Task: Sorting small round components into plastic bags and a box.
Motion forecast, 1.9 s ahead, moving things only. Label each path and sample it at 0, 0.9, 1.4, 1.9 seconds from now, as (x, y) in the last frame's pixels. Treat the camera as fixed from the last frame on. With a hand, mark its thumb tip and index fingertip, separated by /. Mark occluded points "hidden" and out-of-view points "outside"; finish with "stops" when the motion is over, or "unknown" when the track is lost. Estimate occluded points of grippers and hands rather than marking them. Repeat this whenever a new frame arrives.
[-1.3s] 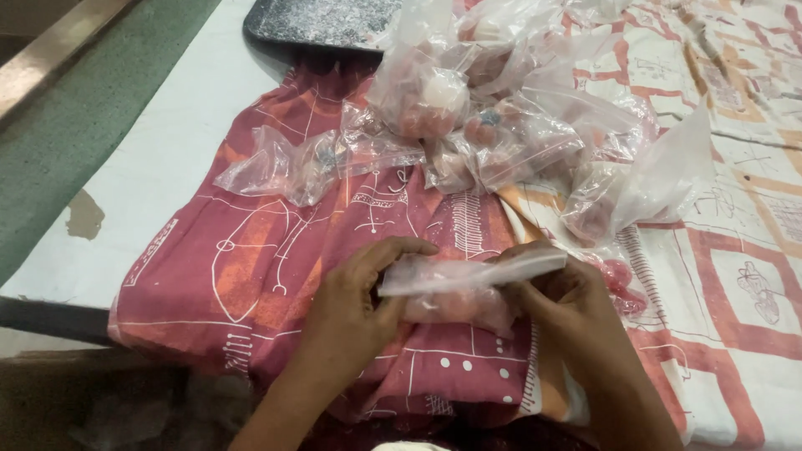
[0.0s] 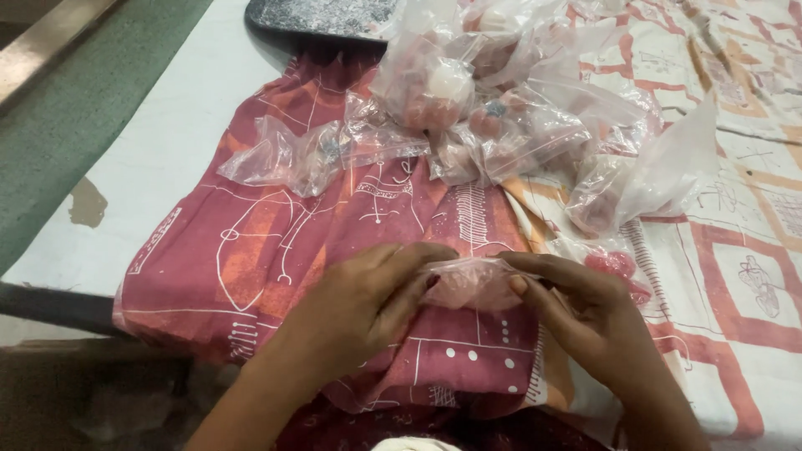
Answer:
small clear plastic bag of pink round components: (472, 283) (310, 324) (90, 433) (167, 375)
left hand: (427, 286)/(447, 252) (320, 396)/(263, 298) outside (200, 428)/(188, 409)
right hand: (521, 291)/(508, 260) (336, 358)/(294, 334) (180, 420)/(108, 418) (243, 407)/(222, 415)

